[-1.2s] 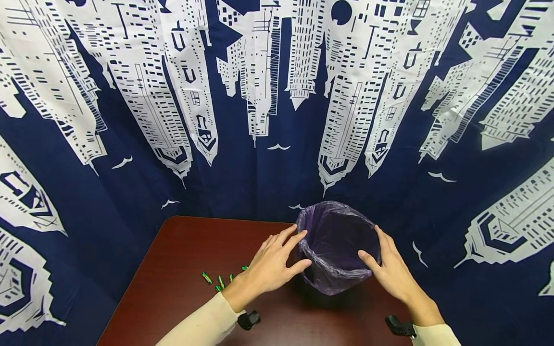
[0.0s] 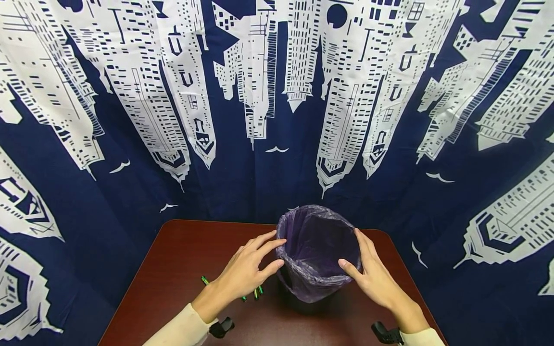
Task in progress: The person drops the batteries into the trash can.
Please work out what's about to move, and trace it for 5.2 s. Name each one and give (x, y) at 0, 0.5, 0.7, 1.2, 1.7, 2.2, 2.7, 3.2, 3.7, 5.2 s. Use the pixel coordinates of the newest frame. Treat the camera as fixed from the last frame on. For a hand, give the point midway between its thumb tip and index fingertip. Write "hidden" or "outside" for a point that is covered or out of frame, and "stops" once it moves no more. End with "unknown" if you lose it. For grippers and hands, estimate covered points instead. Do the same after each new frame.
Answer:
green and gold battery: (205, 282) (205, 282) (205, 282) (205, 282) (205, 282) (205, 282) (205, 282) (205, 282) (208, 282) (240, 245)
left hand: (291, 252) (290, 252) (291, 253) (286, 252) (252, 253) (224, 269) (217, 280) (217, 283) (216, 283) (246, 247)

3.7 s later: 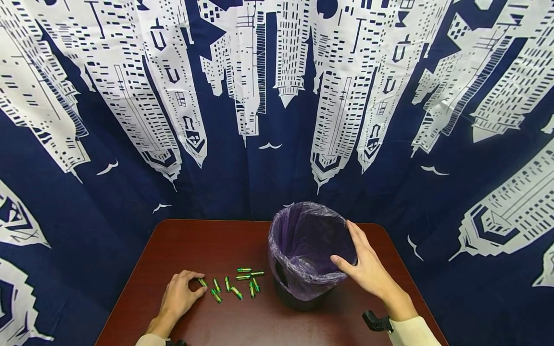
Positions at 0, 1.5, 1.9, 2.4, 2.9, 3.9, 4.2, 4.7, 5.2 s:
green and gold battery: (203, 283) (231, 246) (247, 234) (267, 219) (288, 207) (317, 207) (320, 217) hidden hidden
left hand: (212, 283) (240, 246) (256, 236) (276, 220) (297, 207) (325, 208) (329, 208) (323, 210) (306, 212)

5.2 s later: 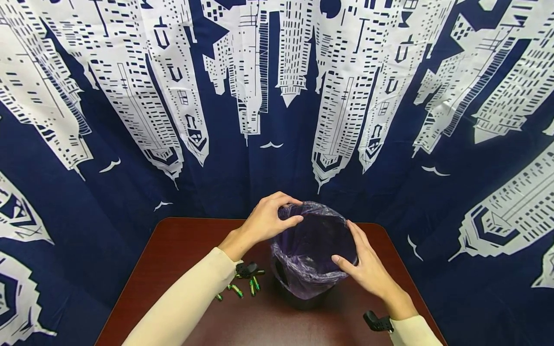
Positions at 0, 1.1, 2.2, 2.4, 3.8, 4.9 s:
left hand: (307, 212) (253, 231) (235, 279) (236, 280) (238, 282) (237, 271)

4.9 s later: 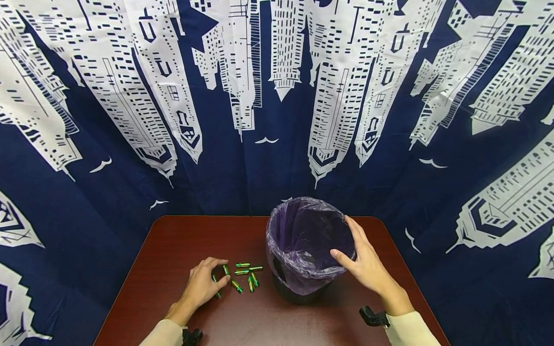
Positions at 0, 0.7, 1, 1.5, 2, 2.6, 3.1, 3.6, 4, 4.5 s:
green and gold battery: (227, 271) (229, 249) (232, 240) (242, 227) (256, 218) (268, 207) (281, 201) (298, 198) (309, 199) (306, 257)
left hand: (234, 269) (237, 248) (240, 239) (250, 226) (264, 218) (275, 207) (288, 201) (305, 197) (314, 199) (318, 200)

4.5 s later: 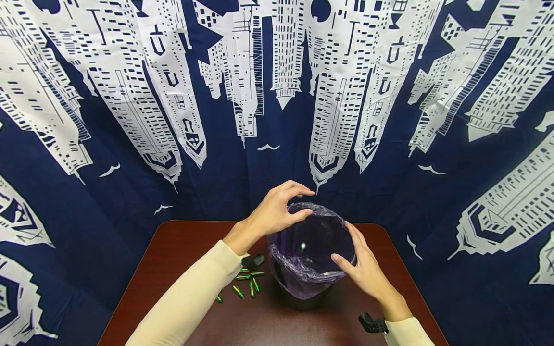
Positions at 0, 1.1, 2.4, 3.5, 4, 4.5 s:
left hand: (317, 204) (294, 211) (247, 243) (225, 291) (224, 298) (223, 300)

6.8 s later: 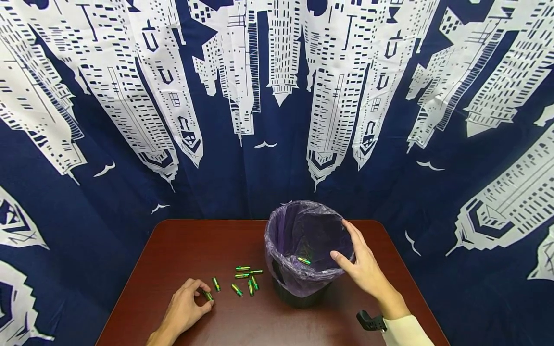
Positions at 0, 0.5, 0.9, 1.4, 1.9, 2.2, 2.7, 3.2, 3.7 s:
green and gold battery: (209, 296) (211, 284) (216, 275) (226, 260) (242, 243) (254, 234) (271, 219) (286, 208) (306, 196)
left hand: (217, 299) (220, 286) (223, 277) (233, 262) (249, 246) (261, 236) (279, 221) (293, 210) (313, 199)

